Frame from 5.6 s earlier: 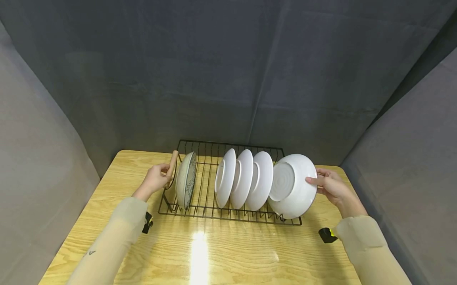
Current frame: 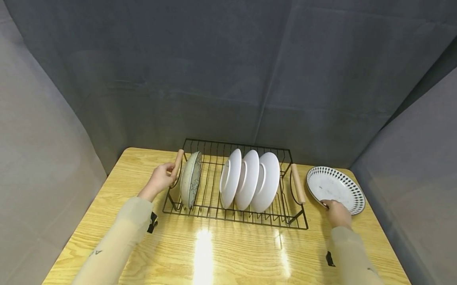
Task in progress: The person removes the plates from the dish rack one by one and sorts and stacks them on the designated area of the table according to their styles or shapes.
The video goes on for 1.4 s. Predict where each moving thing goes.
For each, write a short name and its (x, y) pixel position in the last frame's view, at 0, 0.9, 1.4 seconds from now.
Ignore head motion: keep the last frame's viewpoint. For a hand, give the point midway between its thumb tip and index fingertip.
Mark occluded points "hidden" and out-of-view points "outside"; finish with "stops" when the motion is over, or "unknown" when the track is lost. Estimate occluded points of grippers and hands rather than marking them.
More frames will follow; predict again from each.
right hand: (328, 203) (324, 206) (325, 187)

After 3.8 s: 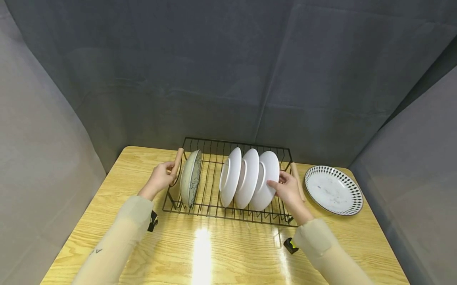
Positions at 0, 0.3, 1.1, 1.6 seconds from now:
white plate with red Chinese characters: (266, 181) (265, 181) (275, 175) hidden
right hand: (276, 176) (277, 175) (291, 168) unknown

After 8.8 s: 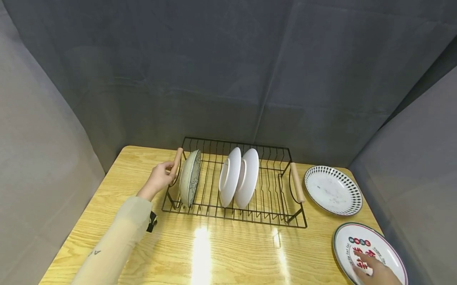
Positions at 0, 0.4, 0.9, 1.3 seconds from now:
right hand: (356, 253) (356, 212) (323, 180) unknown

